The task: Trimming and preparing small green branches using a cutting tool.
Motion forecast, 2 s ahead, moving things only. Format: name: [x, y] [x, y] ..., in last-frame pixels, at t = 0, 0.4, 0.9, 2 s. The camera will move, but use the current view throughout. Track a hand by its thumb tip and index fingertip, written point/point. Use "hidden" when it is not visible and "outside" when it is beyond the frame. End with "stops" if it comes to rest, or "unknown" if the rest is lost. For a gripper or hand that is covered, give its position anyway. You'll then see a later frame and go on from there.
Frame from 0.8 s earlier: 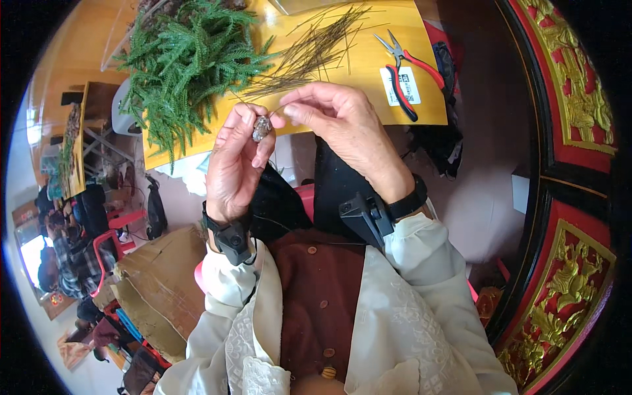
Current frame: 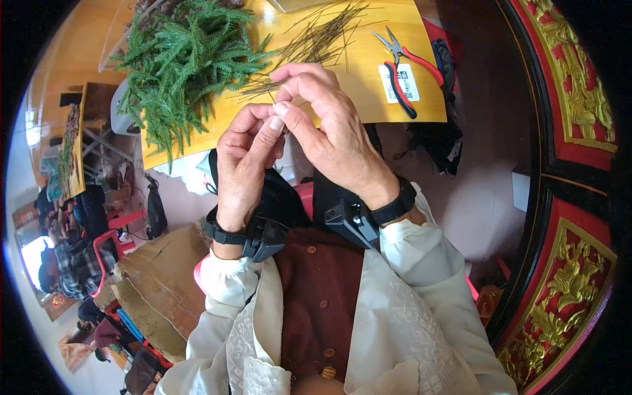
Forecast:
small brown pine cone: [263, 128] [267, 129] [271, 131] [276, 131]
thin brown wire: [274, 102] [272, 116] [280, 115] [285, 119]
left hand: [277, 120]/[283, 115] [251, 116]/[267, 113] [251, 118]/[274, 113] [260, 123]/[274, 118]
right hand: [279, 107]/[285, 101] [288, 95]/[287, 79] [290, 112]/[293, 112] [295, 114]/[289, 116]

